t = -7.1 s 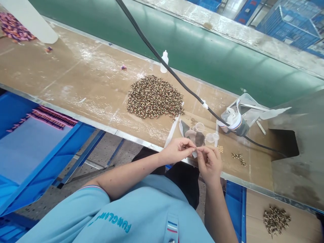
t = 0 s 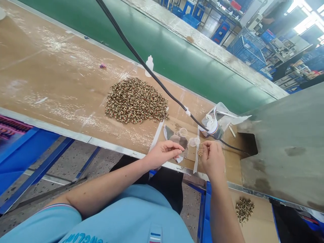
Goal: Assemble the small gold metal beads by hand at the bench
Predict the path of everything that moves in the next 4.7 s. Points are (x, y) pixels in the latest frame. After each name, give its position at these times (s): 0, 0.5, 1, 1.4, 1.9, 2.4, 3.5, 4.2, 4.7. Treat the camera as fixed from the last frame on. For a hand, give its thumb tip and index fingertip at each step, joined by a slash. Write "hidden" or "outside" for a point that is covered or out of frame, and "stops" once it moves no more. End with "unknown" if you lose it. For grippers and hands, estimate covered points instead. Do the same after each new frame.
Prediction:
thin glue applicator stick: (202, 144) (198, 142) (197, 142) (197, 142) (197, 142) (182, 150) hidden hidden hidden
left hand: (183, 153)/(183, 151) (183, 153)/(182, 151) (182, 152)/(181, 150) (183, 151)/(181, 149) (182, 150)/(180, 147) (180, 150)/(177, 146) (182, 150)/(176, 148) (183, 151)/(178, 149) (183, 154)/(178, 152)
right hand: (204, 145)/(202, 146) (200, 142)/(199, 144) (200, 142)/(199, 144) (200, 142)/(199, 144) (202, 142)/(200, 144) (185, 150)/(183, 151) (182, 150)/(180, 152) (183, 155)/(182, 151) (183, 157)/(182, 154)

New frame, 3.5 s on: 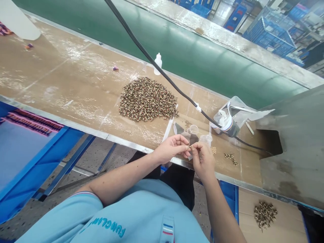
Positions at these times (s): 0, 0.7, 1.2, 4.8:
right hand: (193, 147)/(191, 149) (194, 152)/(194, 148) (195, 154)/(193, 151) (230, 164)/(227, 160)

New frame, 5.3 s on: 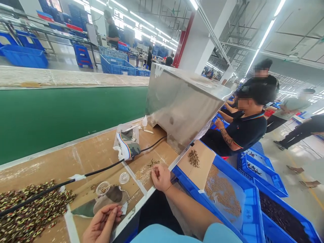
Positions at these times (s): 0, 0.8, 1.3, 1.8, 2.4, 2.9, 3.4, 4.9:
left hand: (116, 211)/(115, 208) (125, 218)/(122, 211) (127, 221)/(122, 213) (129, 214)/(122, 210) (126, 208)/(119, 206) (120, 209)/(121, 210) (120, 208)/(122, 208) (128, 198)/(127, 201)
right hand: (152, 170)/(152, 170) (153, 171)/(151, 170) (153, 171)/(151, 170) (153, 171)/(150, 171) (153, 172)/(150, 171) (151, 172)/(152, 171) (146, 175)/(148, 176) (128, 198)/(128, 199)

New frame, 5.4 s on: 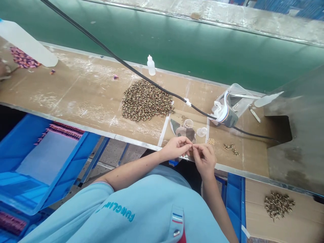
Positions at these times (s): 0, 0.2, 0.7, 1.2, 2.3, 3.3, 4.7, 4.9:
left hand: (195, 146)/(192, 148) (195, 147)/(191, 148) (194, 145)/(191, 147) (193, 146)/(191, 147) (189, 147)/(192, 148) (189, 146)/(192, 148) (160, 117)/(164, 120) (159, 118)/(163, 119)
right hand: (194, 147)/(193, 146) (195, 147)/(193, 147) (195, 148)/(191, 146) (195, 147)/(192, 146) (194, 147)/(191, 147) (194, 147)/(192, 148) (198, 145)/(197, 147) (199, 143)/(199, 145)

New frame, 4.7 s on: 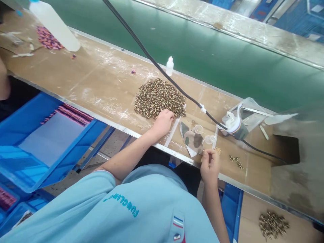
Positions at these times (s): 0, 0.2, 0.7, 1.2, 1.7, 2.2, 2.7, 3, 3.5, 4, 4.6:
gold metal bead: hidden (173, 115) (196, 144) (195, 148) (195, 148) (195, 148) (194, 146) (195, 147) (195, 148) (194, 150) (194, 152)
thin glue applicator stick: (204, 151) (206, 150) (214, 145) (214, 141) (213, 140) (213, 140) (213, 142) (199, 148) (198, 148) hidden hidden
left hand: (172, 118)/(174, 121) (170, 118)/(174, 120) (196, 145)/(194, 143) (198, 151)/(194, 148) (198, 151)/(194, 148) (199, 150)/(194, 148) (197, 146)/(192, 145) (196, 147)/(192, 145) (196, 148)/(193, 146) stops
right hand: (205, 152)/(204, 153) (207, 150)/(206, 152) (216, 146)/(214, 147) (217, 140)/(216, 142) (216, 140)/(215, 143) (216, 140)/(216, 143) (216, 143)/(215, 146) (202, 149)/(201, 152) (199, 148)/(198, 152) (198, 149)/(196, 151) (198, 152)/(197, 153)

